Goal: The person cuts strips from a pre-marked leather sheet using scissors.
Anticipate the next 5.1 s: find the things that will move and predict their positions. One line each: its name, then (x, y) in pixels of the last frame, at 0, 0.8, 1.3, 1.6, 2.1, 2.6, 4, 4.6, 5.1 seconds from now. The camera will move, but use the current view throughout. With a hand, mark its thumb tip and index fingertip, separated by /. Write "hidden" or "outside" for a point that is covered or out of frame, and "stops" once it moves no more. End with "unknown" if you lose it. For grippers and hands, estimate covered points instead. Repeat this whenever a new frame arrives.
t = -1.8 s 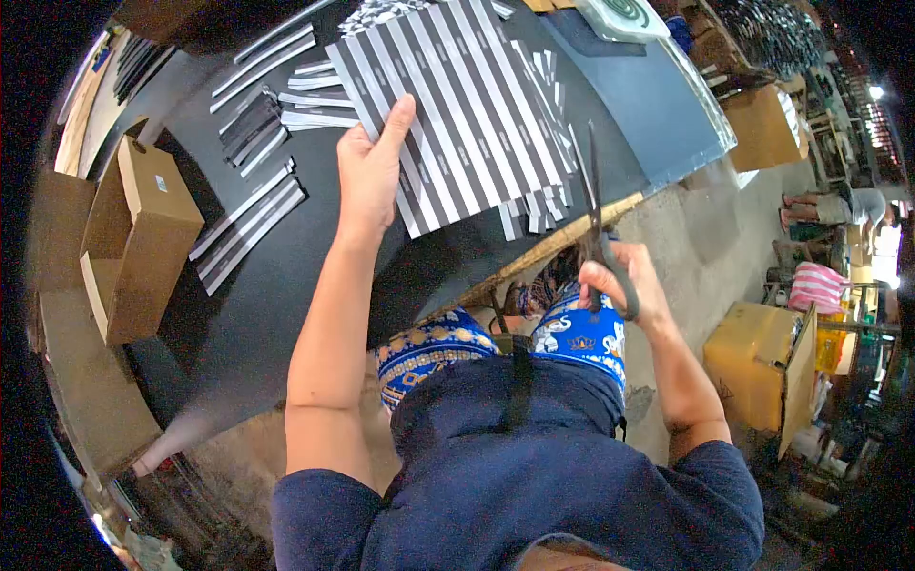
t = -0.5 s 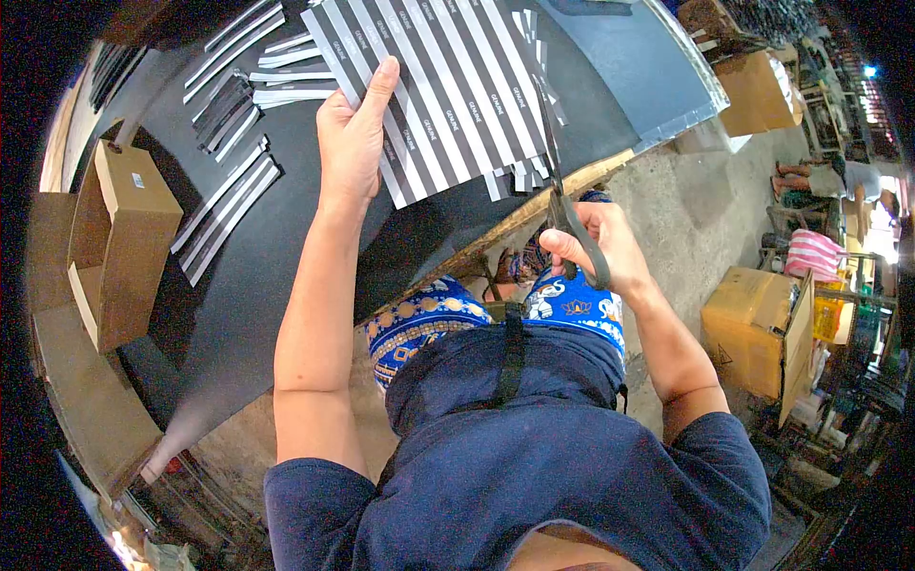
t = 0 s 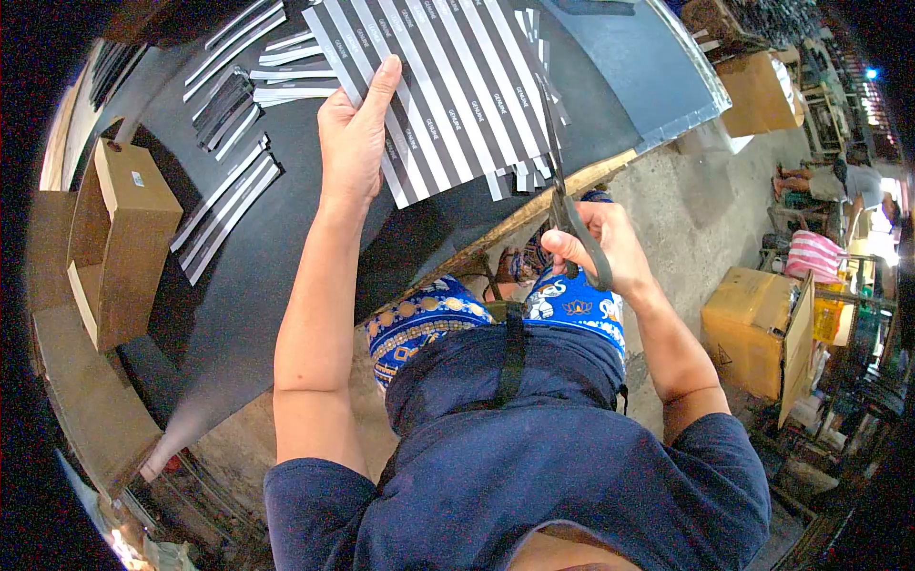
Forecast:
black and white striped leather sheet: (432, 86) (432, 86) (430, 86) (428, 85) (435, 84) (455, 85) (449, 82) (448, 83) (462, 92)
large black scissors: (563, 203) (565, 202) (565, 199) (563, 198) (563, 195) (569, 171) (567, 164) (565, 163) (569, 139)
left hand: (394, 66)/(402, 67) (396, 67)/(404, 68) (394, 67)/(403, 71) (392, 66)/(401, 70) (400, 68)/(408, 72) (417, 72)/(426, 75) (410, 70)/(424, 74) (408, 72)/(421, 73) (432, 78)/(441, 83)
right hand: (541, 237)/(562, 252) (544, 236)/(562, 251) (544, 233)/(562, 250) (543, 231)/(563, 250) (542, 229)/(560, 248) (543, 194)/(555, 209) (542, 184)/(567, 215) (541, 183)/(567, 213) (548, 171)/(551, 183)

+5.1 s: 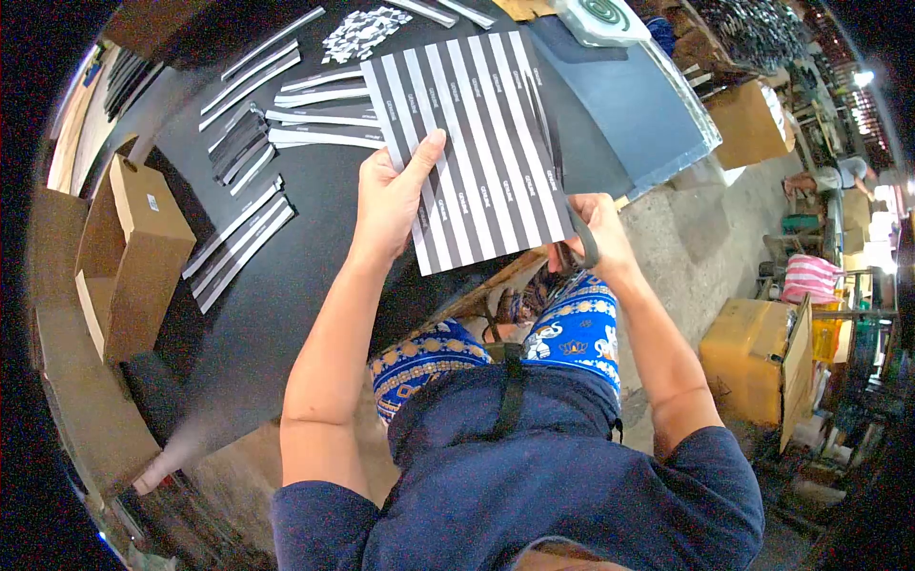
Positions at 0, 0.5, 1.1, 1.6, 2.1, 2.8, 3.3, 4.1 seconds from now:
large black scissors: (563, 193) (564, 179) (562, 175) (560, 175) (563, 176) (564, 176) (552, 138) (549, 133)
right hand: (544, 224)/(547, 234) (545, 210)/(547, 221) (546, 207)/(547, 219) (545, 208)/(548, 217) (547, 211)/(547, 220) (548, 212)/(548, 221) (535, 177)/(539, 182) (533, 173)/(537, 181)

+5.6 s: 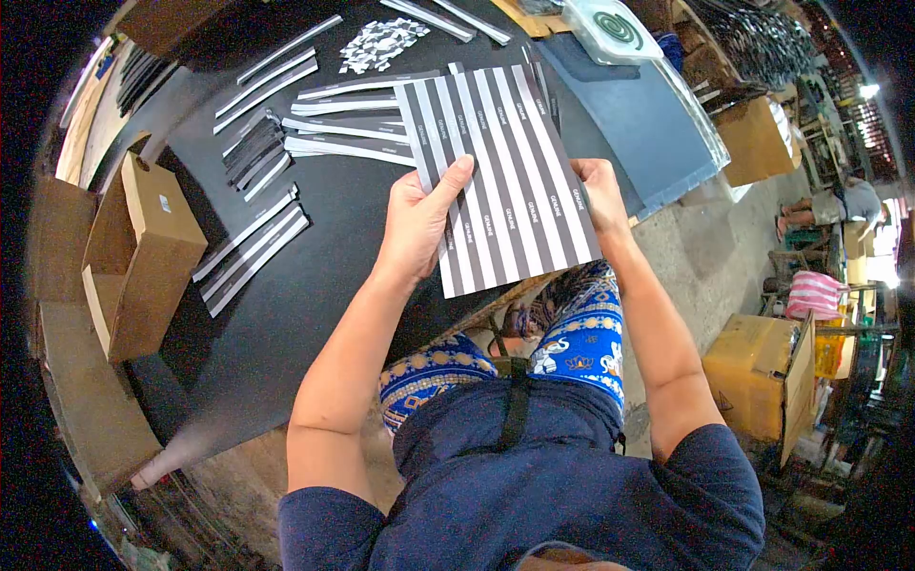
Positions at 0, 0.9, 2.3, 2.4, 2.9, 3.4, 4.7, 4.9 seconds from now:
black and white striped leather sheet: (495, 176) (486, 171) (462, 169) stops
large black scissors: (563, 143) (565, 164) (561, 277) (561, 277) (563, 280) (562, 279) (561, 272) (562, 271)
left hand: (466, 163)/(476, 169) (459, 158)/(469, 163) (439, 148)/(443, 148) stops
right hand: (542, 174)/(547, 186) (543, 174)/(548, 185) (543, 314)/(553, 322) stops

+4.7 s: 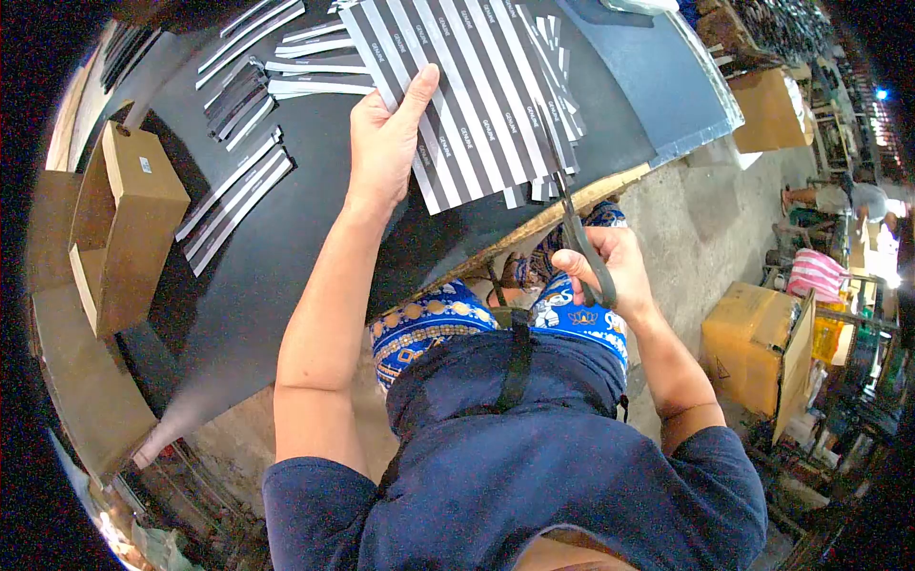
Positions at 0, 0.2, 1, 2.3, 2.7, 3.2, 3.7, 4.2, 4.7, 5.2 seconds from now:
black and white striped leather sheet: (459, 96) (458, 95) (458, 94) (470, 94) (470, 95) (469, 95) (470, 95) (470, 98) (469, 98) (487, 110)
large black scissors: (569, 214) (569, 213) (568, 212) (572, 184) (571, 183) (570, 182) (569, 182) (569, 182) (567, 179) (575, 159)
left hand: (430, 73)/(439, 75) (432, 72)/(438, 77) (430, 73)/(439, 77) (451, 81)/(458, 83) unknown
right hand: (553, 256)/(560, 264) (551, 255)/(563, 268) (552, 253)/(569, 272) (547, 206)/(558, 226) (546, 202)/(557, 224) (546, 201)/(563, 228) (543, 201)/(559, 226) (543, 201)/(563, 227) (542, 200)/(562, 226) (558, 199)/(561, 205)

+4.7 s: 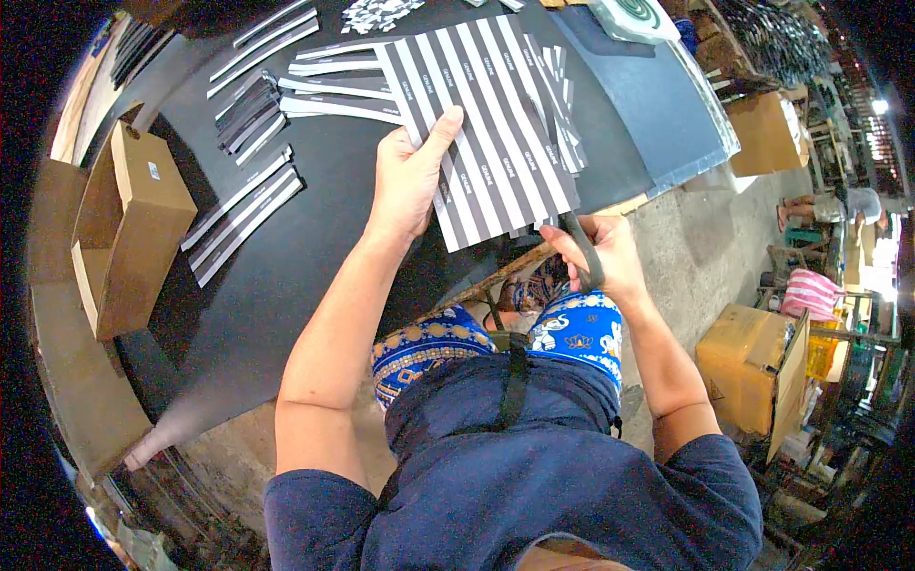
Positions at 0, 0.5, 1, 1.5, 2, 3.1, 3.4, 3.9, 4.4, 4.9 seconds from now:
black and white striped leather sheet: (479, 131) (495, 144) (494, 141) (492, 139) (490, 136) (488, 136) (485, 135) (499, 144) stops
large black scissors: (569, 211) (576, 192) (576, 181) (577, 180) (577, 178) (579, 179) (577, 178) (574, 146) (572, 136) (571, 134)
left hand: (456, 114)/(464, 116) (480, 126)/(483, 132) unknown
right hand: (545, 231)/(562, 255) (560, 230)/(562, 235) (558, 207)/(557, 217) (558, 206)/(560, 219) (556, 207)/(561, 219) (562, 214)/(561, 215) (557, 207)/(560, 215) (545, 166)/(548, 172) (541, 154)/(541, 160) (541, 154)/(546, 163)

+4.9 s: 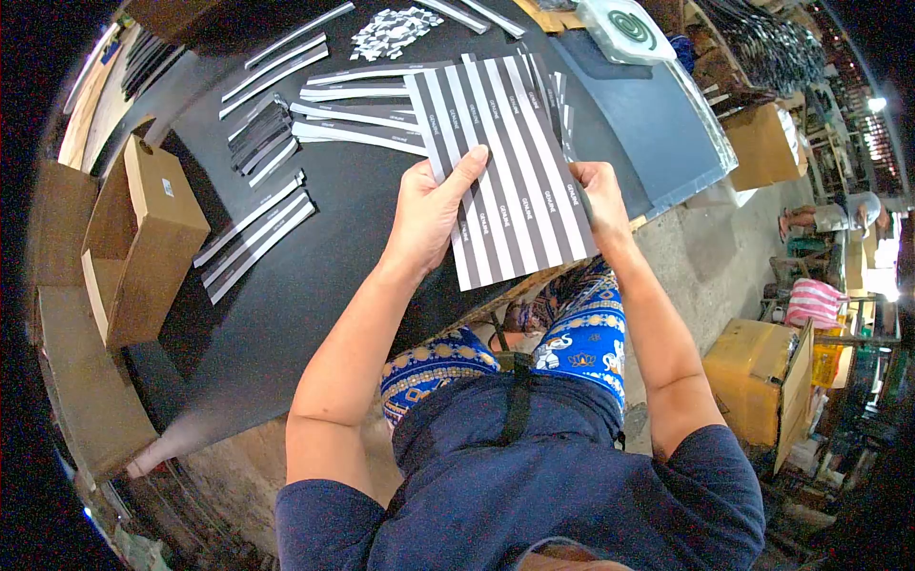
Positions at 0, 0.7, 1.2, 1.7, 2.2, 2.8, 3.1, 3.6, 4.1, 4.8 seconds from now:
black and white striped leather sheet: (499, 170) (499, 169) (498, 170) (498, 169) (475, 153) (472, 158) stops
large black scissors: (570, 161) (567, 152) (564, 149) (564, 148) (597, 189) (564, 284) (560, 278) stops
left hand: (482, 153)/(494, 158) (481, 153)/(492, 159) (480, 153)/(492, 160) (478, 154)/(487, 159) (452, 137)/(458, 140) stops
right hand: (543, 181)/(548, 189) (541, 181)/(544, 190) (541, 181)/(547, 192) (543, 182)/(546, 188) (577, 217)/(583, 245) (544, 322)/(557, 327) (539, 315)/(550, 319) stops

